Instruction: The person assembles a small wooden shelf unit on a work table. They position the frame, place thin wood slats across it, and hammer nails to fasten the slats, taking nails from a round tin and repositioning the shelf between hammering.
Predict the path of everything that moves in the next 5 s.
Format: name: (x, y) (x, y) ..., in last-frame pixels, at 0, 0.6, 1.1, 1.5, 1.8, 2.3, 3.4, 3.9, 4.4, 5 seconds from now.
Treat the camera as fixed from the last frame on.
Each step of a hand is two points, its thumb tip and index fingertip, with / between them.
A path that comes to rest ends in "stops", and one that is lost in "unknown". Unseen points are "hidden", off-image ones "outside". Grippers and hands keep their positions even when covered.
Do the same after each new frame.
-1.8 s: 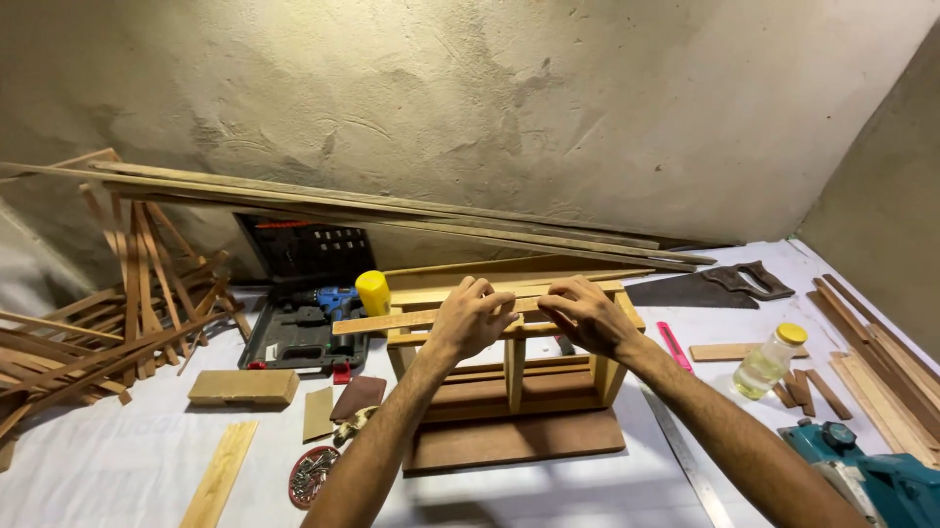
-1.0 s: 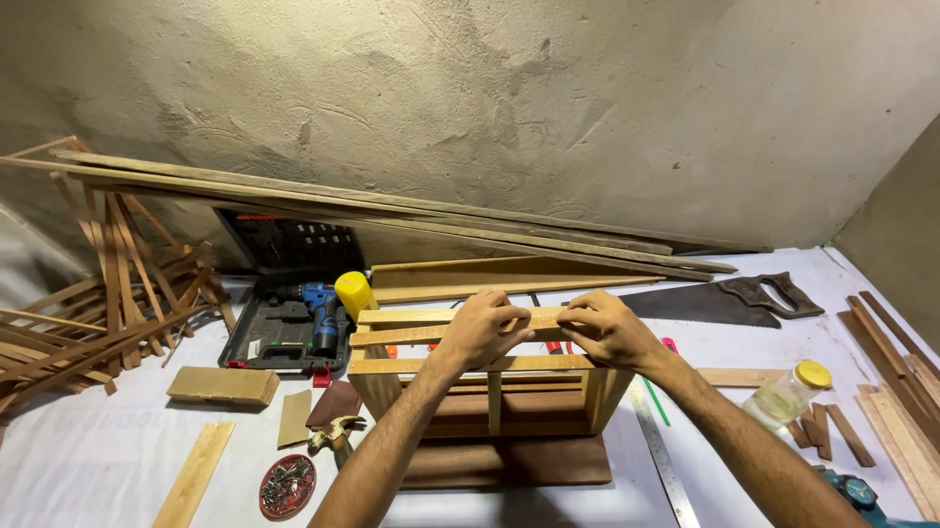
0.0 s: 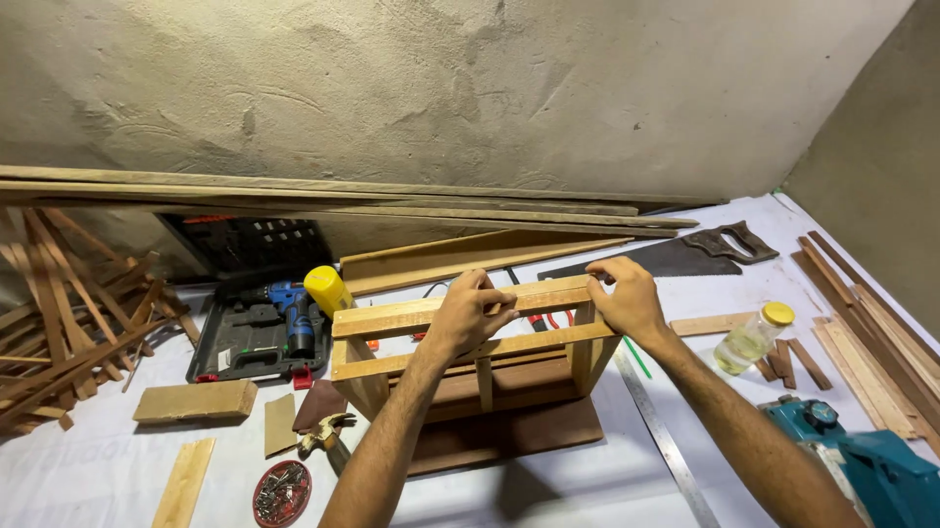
thin wooden slat: (182, 487) (182, 487) (182, 487) (182, 487) (182, 487) (182, 487) (182, 487) (182, 487) (182, 487) outside
left hand: (518, 315)/(512, 302) (511, 327)/(503, 315) (510, 326)/(499, 319) (509, 327)/(502, 318) (509, 326)/(503, 316) (507, 325)/(501, 314) (401, 352)/(393, 332) (387, 356)/(379, 338) (229, 473)/(224, 465) outside
right hand: (592, 278)/(589, 268) (587, 303)/(596, 293) (583, 303)/(592, 290) (584, 304)/(594, 291) (585, 303)/(593, 291) (588, 298)/(594, 290) (441, 338)/(443, 328) (427, 343)/(428, 332) (252, 506)/(237, 493) outside/(189, 525)

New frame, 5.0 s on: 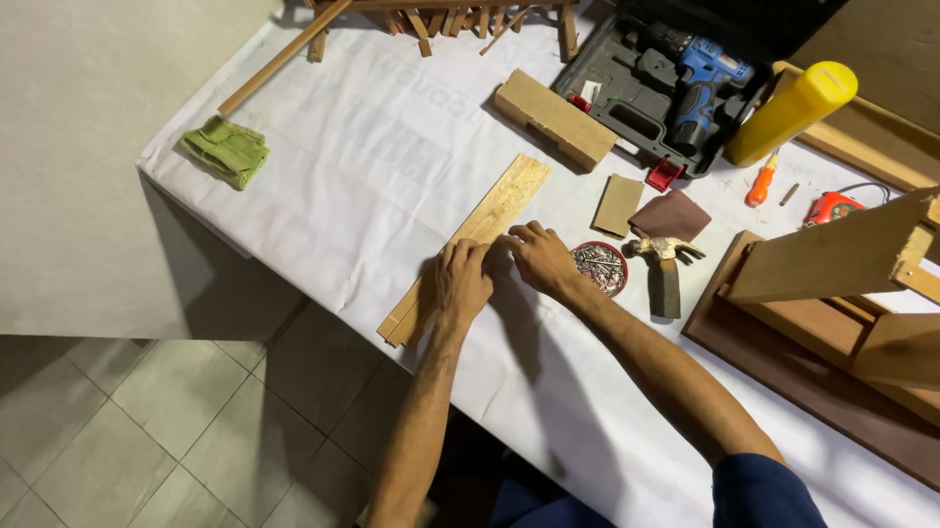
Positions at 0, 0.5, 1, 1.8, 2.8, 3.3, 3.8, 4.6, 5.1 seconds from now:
thin wooden slat: (466, 249) (480, 262) (572, 217) (736, 183) (747, 169) (577, 239) (488, 279) (469, 276) (469, 276)
left hand: (481, 273)/(485, 246) (483, 259)/(484, 244) (593, 228)/(595, 202) (754, 212)/(765, 179) (757, 194)/(768, 157) (603, 244)/(598, 222) (506, 277)/(498, 258) (559, 280)/(561, 270) (583, 287)/(585, 282)
right hand: (517, 253)/(503, 237) (506, 244)/(498, 233) (622, 237)/(609, 196) (772, 224)/(785, 191) (785, 201)/(795, 174) (620, 239)/(617, 212) (520, 255)/(507, 245) (581, 260)/(579, 250) (605, 292)/(601, 283)

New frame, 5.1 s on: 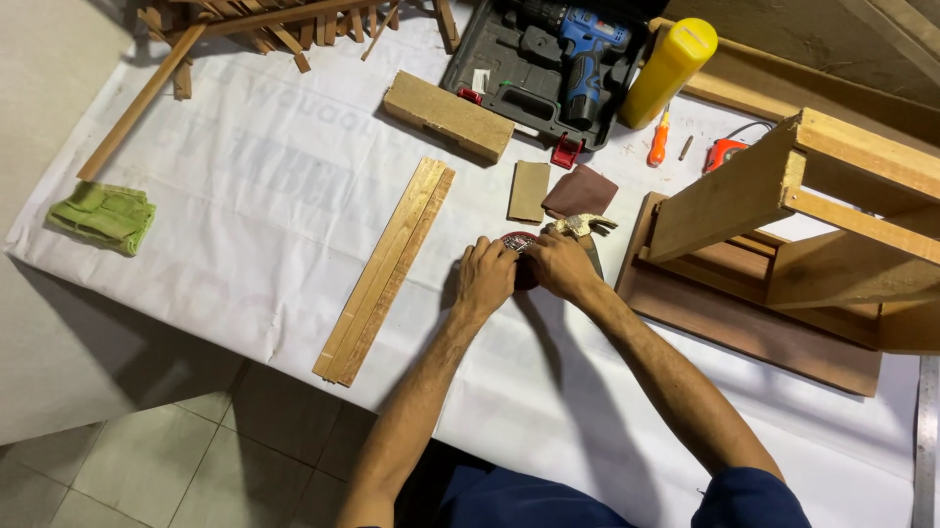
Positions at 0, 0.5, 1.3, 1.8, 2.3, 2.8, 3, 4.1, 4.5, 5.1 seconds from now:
left hand: (513, 262)/(514, 257) (511, 261)/(511, 255) (514, 264)/(514, 258) (515, 260)/(513, 251) (532, 256)/(532, 247) (515, 260)/(518, 252) (511, 261)/(513, 252) (518, 267)/(517, 259) (543, 257)/(542, 249) (541, 250)/(543, 248)
right hand: (535, 263)/(529, 255) (530, 268)/(526, 258) (538, 263)/(533, 254) (533, 262)/(529, 256) (570, 259)/(597, 245) (555, 249)/(560, 233) (534, 260)/(531, 253) (535, 261)/(545, 259) (548, 257)/(554, 256) (569, 255)/(593, 246)

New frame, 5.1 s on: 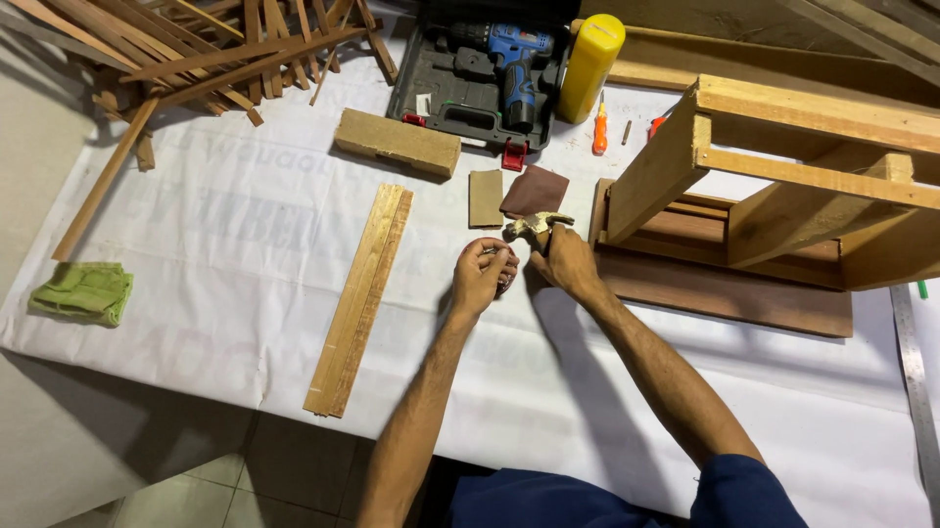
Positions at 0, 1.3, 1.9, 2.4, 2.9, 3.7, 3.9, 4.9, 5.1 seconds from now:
thin wooden slat: (837, 126) (792, 137) (774, 139) (769, 145) (761, 152) (764, 150) (767, 148) (750, 147) (761, 143)
claw hammer: (540, 235) outside outside stops
small metal nail: (492, 251) hidden hidden hidden hidden hidden hidden outside outside
left hand: (505, 251)/(507, 249) outside outside outside outside outside outside outside outside
right hand: (536, 252)/(556, 239) outside outside outside outside outside outside outside outside

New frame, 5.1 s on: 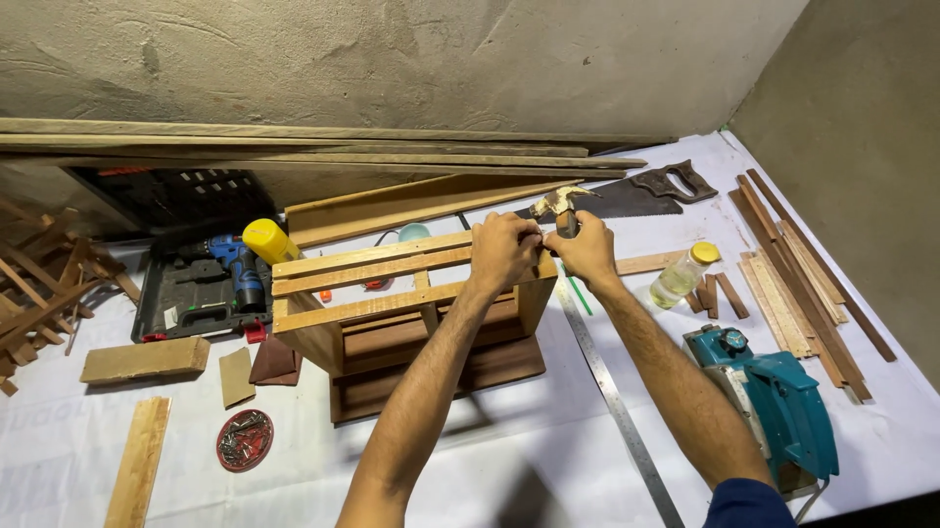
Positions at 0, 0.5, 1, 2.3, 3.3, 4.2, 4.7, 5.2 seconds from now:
claw hammer: (564, 213) (565, 224) (571, 223) (576, 218) (581, 214) (571, 215) (571, 214) (519, 249)
left hand: (540, 239)/(537, 234) (538, 237)/(537, 231) (539, 239)/(537, 231) (543, 240)/(536, 233) (523, 237)/(518, 230) (523, 238)/(518, 236) (524, 239)/(517, 236) (474, 267)/(470, 261)
right hand: (549, 238)/(560, 234) (558, 236)/(574, 233) (563, 236)/(576, 236) (570, 234)/(580, 238) (568, 230)/(581, 246) (565, 222)/(574, 229) (562, 231)/(575, 238) (509, 265)/(517, 274)

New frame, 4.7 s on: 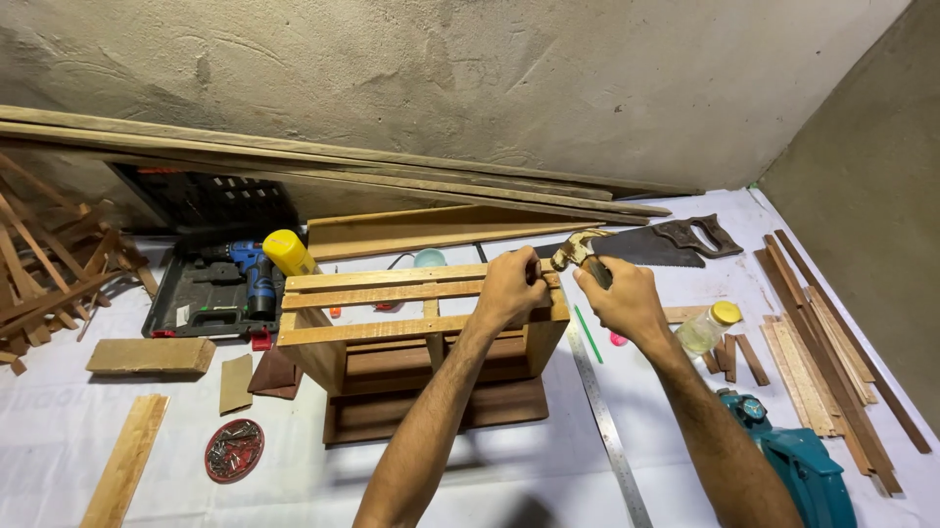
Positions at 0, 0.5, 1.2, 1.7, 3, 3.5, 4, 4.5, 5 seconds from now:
claw hammer: (587, 258) (531, 289) (297, 429) (244, 444) (254, 424) (244, 415) (260, 370) (405, 296) (457, 252)
small metal nail: hidden hidden hidden hidden hidden (226, 438) (227, 401) (363, 323) (423, 270)
left hand: (537, 278)/(531, 274) (484, 301)/(480, 295) (246, 454)/(241, 448) (216, 477)/(214, 471) (254, 451)/(251, 440) (231, 440)/(228, 430) (227, 408)/(232, 400) (364, 327)/(366, 318) (423, 270)/(422, 266)
right hand: (577, 275)/(590, 283) (519, 305)/(526, 314) (289, 468)/(307, 441) (237, 473)/(254, 459) (247, 443)/(260, 431) (237, 438)/(249, 409) (252, 400)/(274, 374) (385, 325)/(408, 307) (446, 277)/(462, 268)

